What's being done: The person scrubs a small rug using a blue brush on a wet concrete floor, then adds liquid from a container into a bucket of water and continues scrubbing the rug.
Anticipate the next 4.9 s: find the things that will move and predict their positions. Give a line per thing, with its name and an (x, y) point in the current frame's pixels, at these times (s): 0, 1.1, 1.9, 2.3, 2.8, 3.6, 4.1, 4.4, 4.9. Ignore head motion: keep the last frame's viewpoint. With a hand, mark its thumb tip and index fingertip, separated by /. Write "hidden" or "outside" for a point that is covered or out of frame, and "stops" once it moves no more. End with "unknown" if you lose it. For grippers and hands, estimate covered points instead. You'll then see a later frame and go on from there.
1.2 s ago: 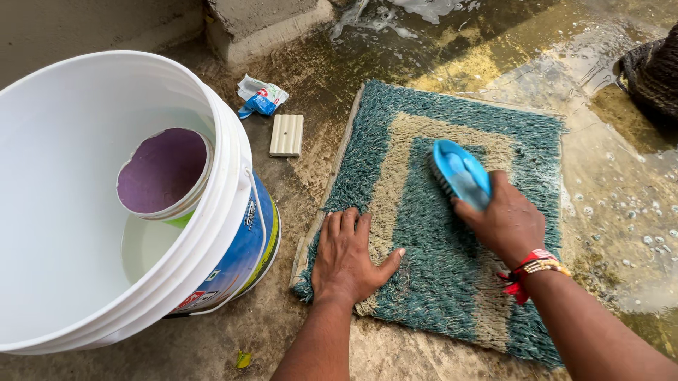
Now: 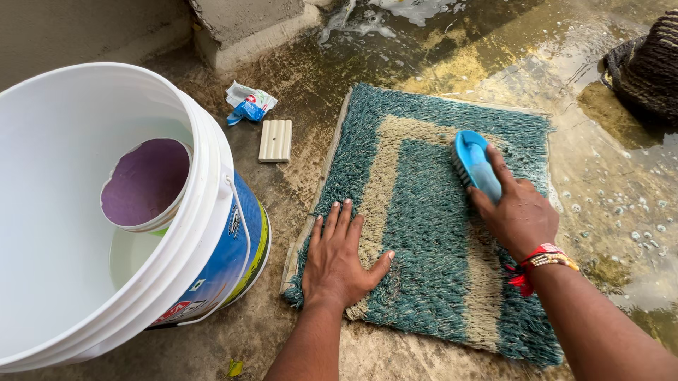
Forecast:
blue scrub brush: (477, 167) (411, 192) (536, 180) (453, 216) (415, 185) (475, 160) (388, 167) (422, 139) (455, 108)
left hand: (389, 255)/(357, 214) (390, 253)/(359, 210) (389, 253)/(358, 214) (374, 239)/(345, 217) (359, 224)/(341, 192) (362, 222)/(343, 191) (365, 228)/(342, 197) (366, 226)/(345, 194) (366, 223)/(346, 193)
right hand: (467, 191)/(488, 143) (422, 222)/(435, 179) (521, 219)/(555, 212) (472, 245)/(492, 231) (421, 217)/(453, 198) (466, 185)/(505, 182) (395, 193)/(423, 178) (409, 168)/(445, 171) (433, 126)/(470, 132)

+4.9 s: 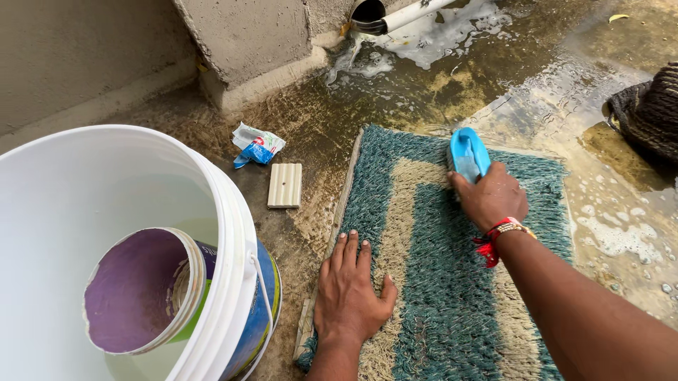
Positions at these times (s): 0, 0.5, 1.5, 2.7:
blue scrub brush: (468, 157) (443, 163) (611, 222) (562, 266)
left hand: (385, 276)/(361, 242) (382, 276)/(359, 243) (378, 274)/(355, 240) (411, 332)/(357, 266)
right hand: (447, 175)/(483, 180) (436, 188)/(467, 194) (581, 237)/(622, 265) (550, 292)/(597, 278)

